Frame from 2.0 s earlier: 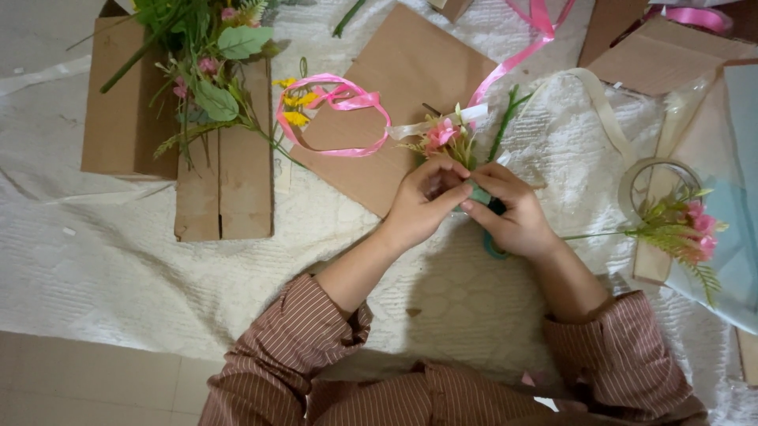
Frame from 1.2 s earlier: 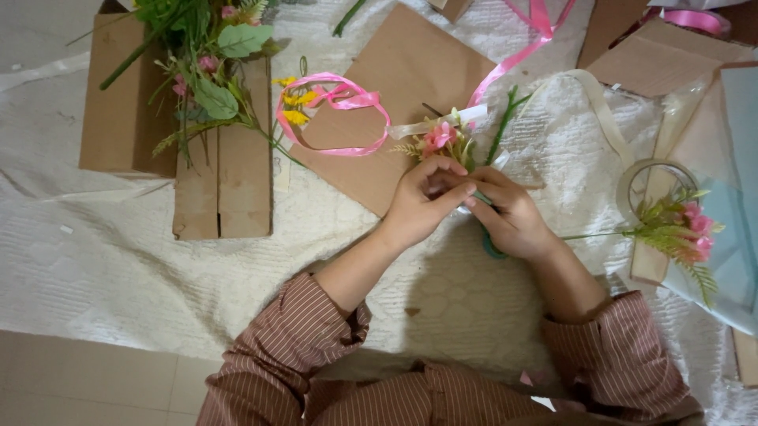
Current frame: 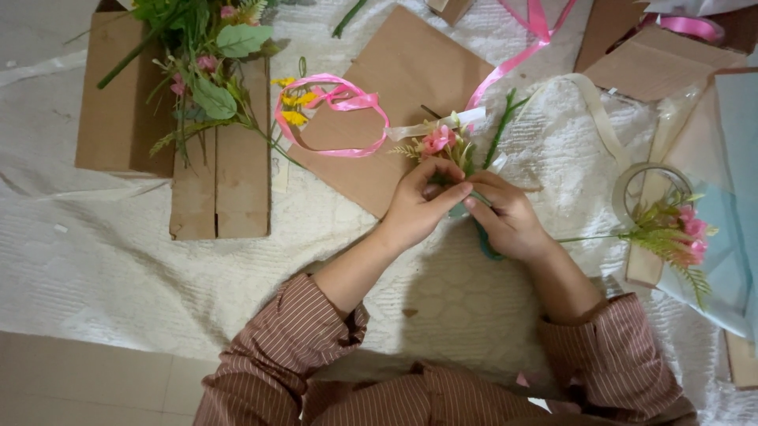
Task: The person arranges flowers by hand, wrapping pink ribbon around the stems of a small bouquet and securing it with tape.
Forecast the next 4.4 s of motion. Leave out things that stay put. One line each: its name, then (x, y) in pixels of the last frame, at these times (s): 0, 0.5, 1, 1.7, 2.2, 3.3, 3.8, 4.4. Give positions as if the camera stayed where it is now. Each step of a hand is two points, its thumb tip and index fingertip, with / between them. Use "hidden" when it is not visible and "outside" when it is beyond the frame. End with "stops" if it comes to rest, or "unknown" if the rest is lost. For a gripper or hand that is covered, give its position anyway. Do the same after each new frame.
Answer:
small pink artificial flower sprig with green leaves: (450, 156) (450, 156) (451, 156) (481, 123) (499, 124) (459, 151) stops
left hand: (468, 185)/(461, 172) (468, 184)/(461, 174) (465, 188)/(461, 170) (472, 197)/(462, 181) (477, 195)/(469, 167) (467, 185)/(471, 207) (467, 185)/(483, 174) (468, 187)/(472, 208)
right hand: (464, 197)/(455, 193) (446, 214)/(452, 192) (457, 224)/(460, 183) (489, 180)/(494, 176) (497, 178)/(500, 181) (481, 206)/(486, 171) (461, 210)/(471, 178) (484, 188)/(485, 171)

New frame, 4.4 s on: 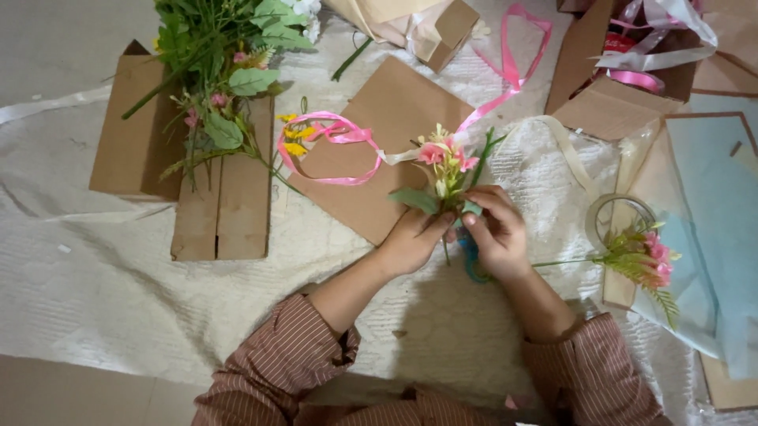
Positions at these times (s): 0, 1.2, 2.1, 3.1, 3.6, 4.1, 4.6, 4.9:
right hand: (465, 214)/(465, 199) (459, 212)/(467, 198) (506, 190)/(488, 197) (459, 211)/(470, 200) (455, 218)/(469, 212) (455, 227)/(460, 220) (453, 224)/(452, 198) (448, 224)/(450, 201)

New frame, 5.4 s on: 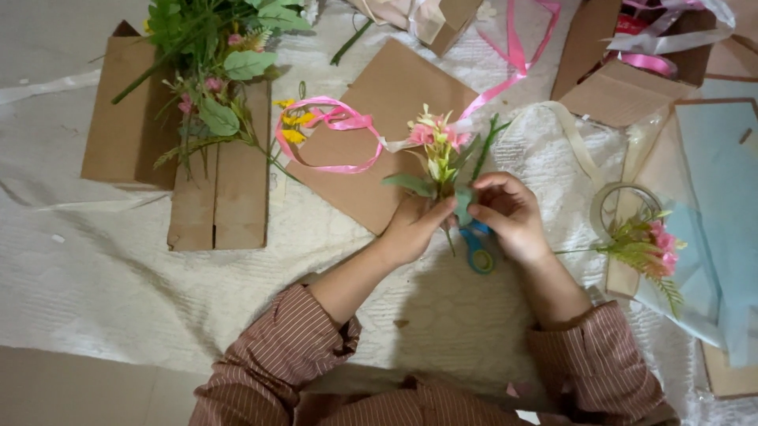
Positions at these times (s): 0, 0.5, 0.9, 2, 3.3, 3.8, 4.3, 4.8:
small pink artificial flower sprig with green leaves: (439, 167) (435, 159) (443, 167) (479, 178) (464, 166) (474, 168) (468, 169) (476, 179)
left hand: (457, 196)/(457, 219) (446, 188)/(450, 218) (459, 200)/(455, 219) (461, 198)/(436, 231) (445, 189)/(446, 196) (464, 203)/(446, 172) (459, 207)/(447, 169) (472, 220)/(441, 163)
right hand: (463, 208)/(473, 185) (499, 216)/(481, 223) (507, 206)/(486, 210) (490, 202)/(507, 192) (450, 218)/(465, 187) (480, 199)/(471, 184) (461, 205)/(461, 192) (462, 202)/(467, 203)

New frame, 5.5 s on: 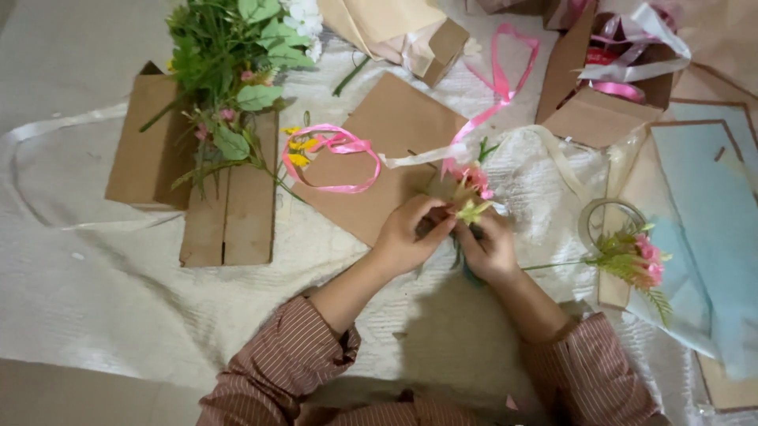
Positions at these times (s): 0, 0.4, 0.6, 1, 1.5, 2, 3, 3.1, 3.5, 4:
small pink artificial flower sprig with green leaves: (469, 202) (446, 206) stops
left hand: (453, 219)/(448, 204) (441, 226)/(436, 203) (439, 230)/(438, 215) (446, 219)/(445, 212) (441, 217)/(443, 208) (431, 217)/(436, 207) (435, 220)/(438, 213) (436, 221)/(438, 213) (437, 220)/(439, 209) (428, 211)/(439, 216)
right hand: (455, 221)/(454, 217) (441, 225)/(441, 215) (444, 229)/(453, 216) (441, 231)/(448, 227) (446, 226)/(448, 224) (439, 230)/(439, 221) (447, 221)/(445, 221) (448, 221)/(444, 221) (438, 227)/(440, 219) (440, 225)/(440, 220)

